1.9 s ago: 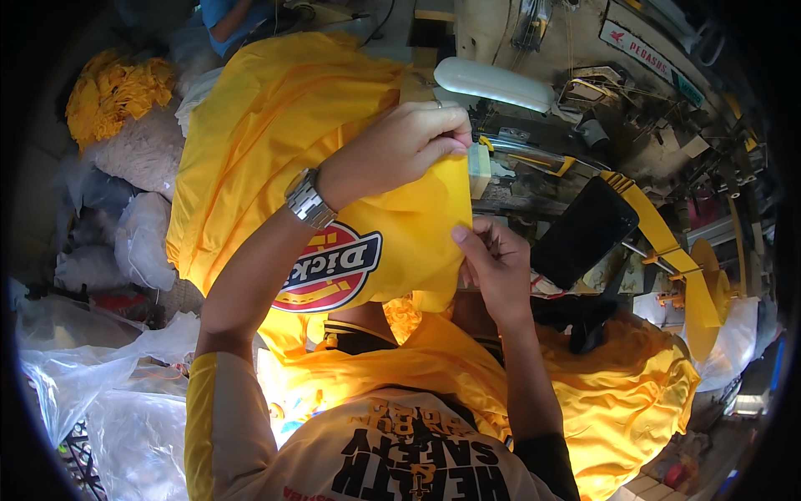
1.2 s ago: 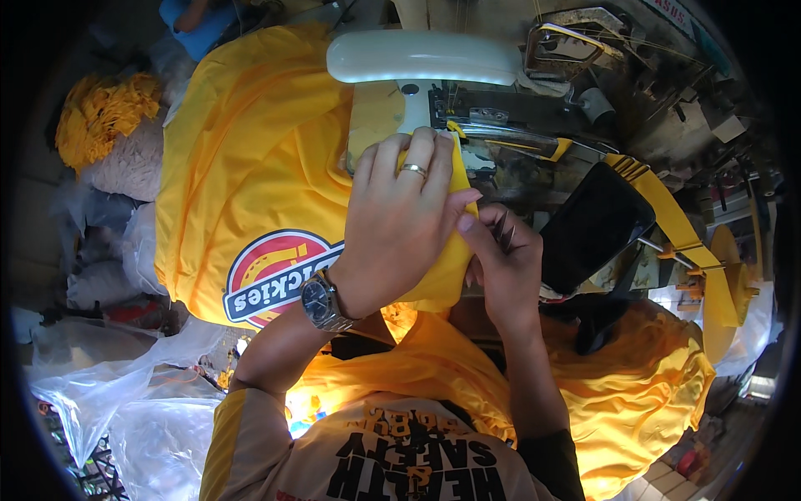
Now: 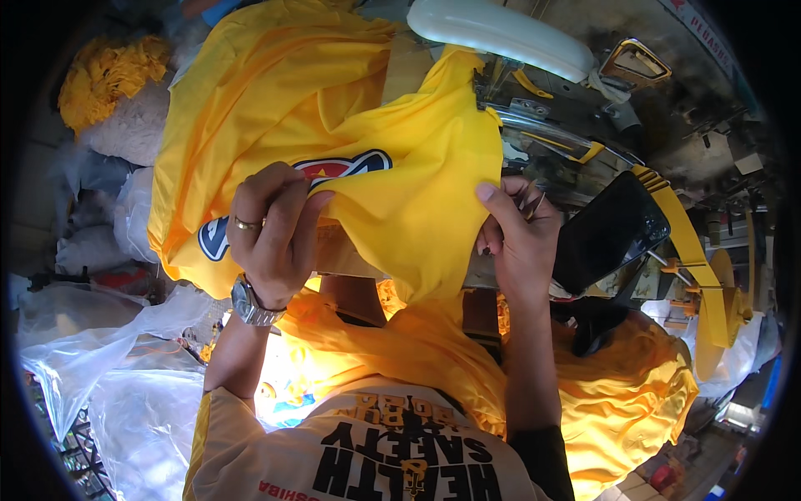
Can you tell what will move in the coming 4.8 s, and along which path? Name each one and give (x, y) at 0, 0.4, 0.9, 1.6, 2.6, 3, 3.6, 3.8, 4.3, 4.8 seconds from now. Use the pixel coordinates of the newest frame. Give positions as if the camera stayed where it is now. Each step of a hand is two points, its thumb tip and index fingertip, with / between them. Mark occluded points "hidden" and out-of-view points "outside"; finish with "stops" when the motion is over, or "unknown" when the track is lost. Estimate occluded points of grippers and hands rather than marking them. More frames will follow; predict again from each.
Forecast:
yellow Dickies tank top: (394, 207) (400, 177) (408, 170) (419, 189) (378, 201) (370, 180) (336, 143) (361, 141) (346, 124) (323, 111)
metal thread snips: (528, 202) (531, 200) (528, 199) (545, 206) (533, 205) (530, 208) (534, 211) (527, 213) (519, 208) (507, 208)
left hand: (325, 190)/(307, 180) (289, 85)/(279, 78) (411, 242)/(386, 218) (437, 243)/(435, 221) (299, 248)/(294, 225) (323, 216)/(270, 165) (198, 49)/(177, 22) (296, 42)/(285, 8) (433, 206)/(454, 193) (440, 149)/(467, 138)
right hand: (484, 186)/(487, 195) (481, 188)/(486, 194) (477, 186)/(487, 193) (494, 193)/(497, 193) (483, 198)/(483, 197) (482, 194)/(481, 196) (488, 198)/(483, 202) (482, 197)/(476, 200) (481, 186)/(482, 190) (482, 172)/(491, 144)

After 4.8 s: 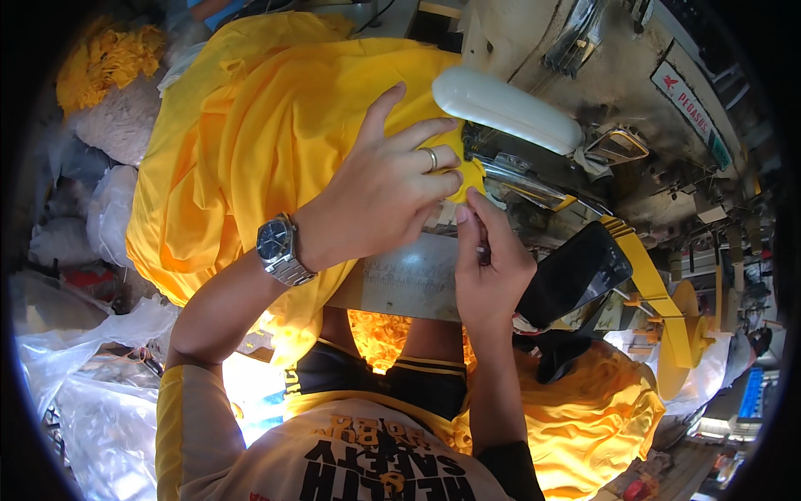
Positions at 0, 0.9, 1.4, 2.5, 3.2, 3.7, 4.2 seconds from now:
yellow Dickies tank top: (319, 144) (285, 180) (297, 206) outside (233, 258) (230, 260) (307, 265)
metal thread snips: (483, 250) (516, 238) hidden hidden hidden hidden (472, 295)
left hand: (426, 193)/(452, 184) (414, 200)/(398, 151) (428, 279)/(439, 244) (280, 401)/(297, 399) (182, 183)/(182, 162) (261, 17)/(269, 7) (403, 158)/(427, 152)
right hand: (462, 216)/(473, 191) (463, 241)/(485, 206) (493, 200)/(511, 190) unknown

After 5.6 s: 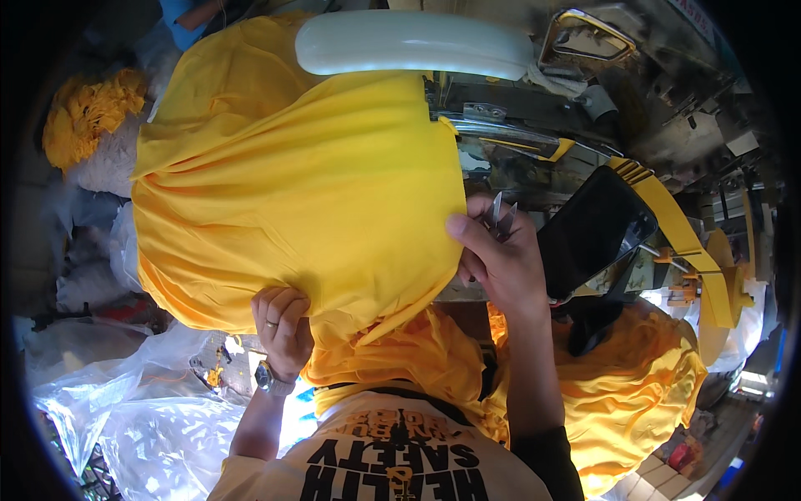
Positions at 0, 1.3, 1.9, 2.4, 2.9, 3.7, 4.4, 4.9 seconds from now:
yellow Dickies tank top: (325, 207) (327, 195) (292, 146) (298, 136) (295, 127) (309, 128) (343, 215) (347, 198)
metal thread snips: (501, 217) (498, 231) (513, 232) (502, 225) (507, 225) (497, 218) stops
left hand: (300, 305)/(301, 298) (206, 161)/(193, 140) (90, 158)/(78, 131) (418, 236)/(392, 200) (402, 219)/(387, 176) (387, 286)/(381, 266) (259, 288)/(256, 277) (259, 283)/(242, 270)
right hand: (454, 216)/(454, 230) (445, 238)/(441, 236) (454, 242)/(457, 238) (451, 234)/(448, 221) (451, 235)/(444, 201) (443, 213)/(444, 218) (448, 217)/(451, 225) (450, 211)/(454, 222)

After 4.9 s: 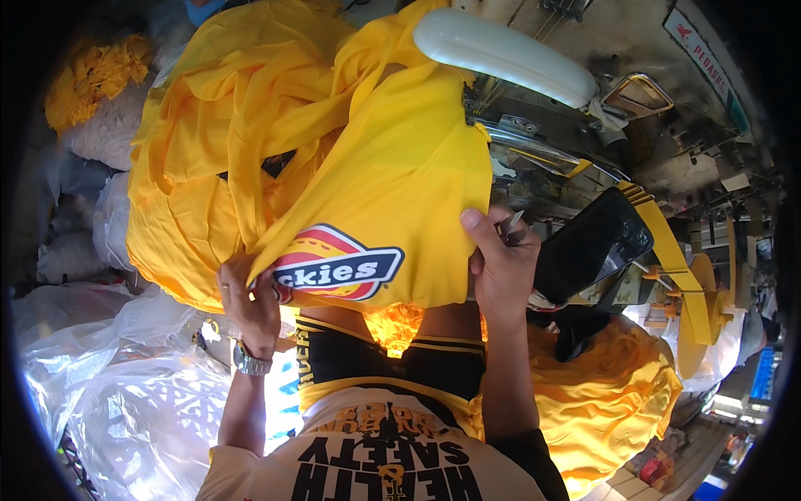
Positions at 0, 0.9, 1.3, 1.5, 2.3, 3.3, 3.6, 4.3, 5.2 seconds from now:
yellow Dickies tank top: (369, 188) (328, 155) (330, 149) (316, 142) (296, 135) (274, 203) (274, 253) (279, 237) (103, 401)
metal thread snips: (513, 228) (521, 262) (509, 275) (525, 250) (481, 235) (499, 113) hidden hidden hidden
left hand: (261, 265)/(246, 250) (176, 123)/(180, 85) (439, 290)/(461, 278) (419, 231)/(449, 224) (434, 144)/(453, 134) (413, 241)/(418, 227) (295, 387)/(301, 362) (350, 242)/(336, 211) unknown
right hand: (470, 213)/(470, 224) (466, 251)/(469, 243) (459, 256)/(479, 229) (475, 228)/(485, 206) (444, 208)/(475, 158) (456, 131)/(473, 128) (458, 225)/(469, 209) (426, 296)/(433, 278) (288, 177)/(277, 157)

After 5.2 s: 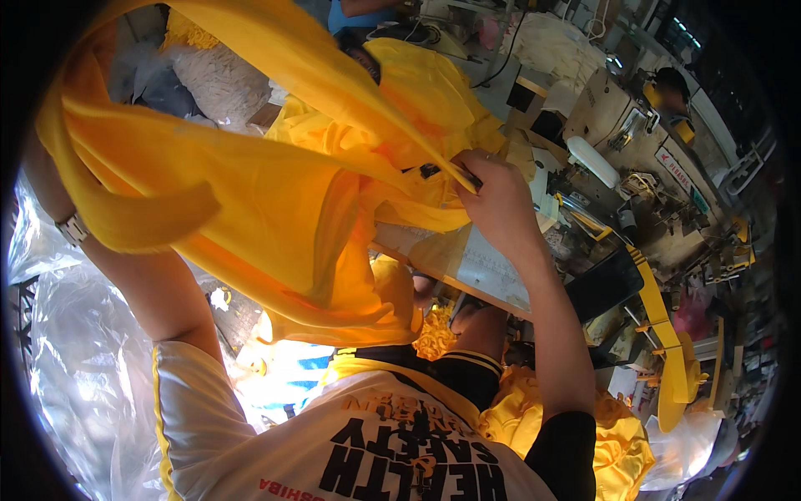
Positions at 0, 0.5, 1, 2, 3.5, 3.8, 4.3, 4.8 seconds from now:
yellow Dickies tank top: (275, 200) (638, 483) hidden (595, 411) stops
yellow Dickies tank top: (413, 100) (413, 100) (413, 100) (413, 100) (376, 122) (373, 156) (372, 152) (393, 167)
metal thread snips: hidden hidden hidden hidden (423, 179) (453, 204) (504, 250) (549, 296)

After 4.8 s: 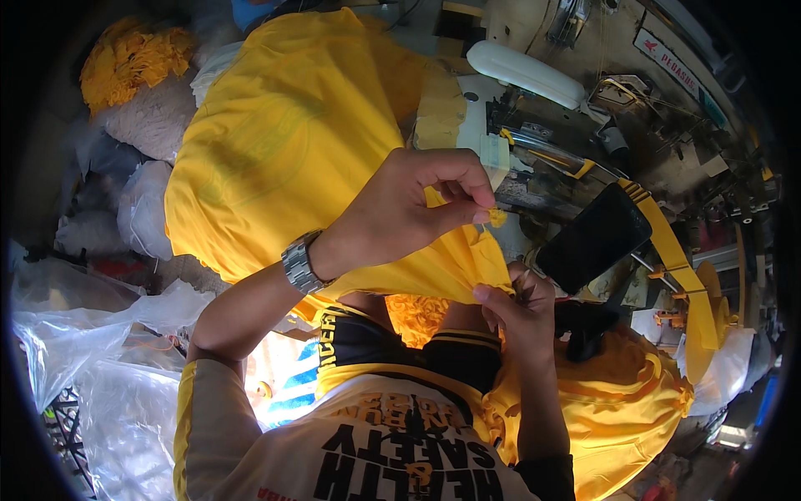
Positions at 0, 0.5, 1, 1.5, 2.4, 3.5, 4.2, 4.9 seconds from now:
yellow Dickies tank top: (300, 163) (303, 162) (301, 165) (301, 168) (293, 160) (311, 152) (398, 225) (447, 264)
metal thread snips: (526, 269) (541, 267) (558, 265) (484, 264) (466, 242) (353, 201) (500, 295) (560, 300)
left hand: (480, 214)/(489, 205) (499, 229)/(507, 227) (455, 257)/(466, 241) (441, 204)/(434, 202) (434, 218)/(449, 192) outside (484, 108)/(474, 110) (471, 176)/(499, 142)
right hand: (475, 288)/(485, 287) (491, 231)/(494, 221) (519, 269)/(538, 250) (459, 271)/(476, 248) (440, 240)/(442, 245) (322, 215)/(334, 217) (470, 283)/(470, 299) (533, 300)/(527, 294)

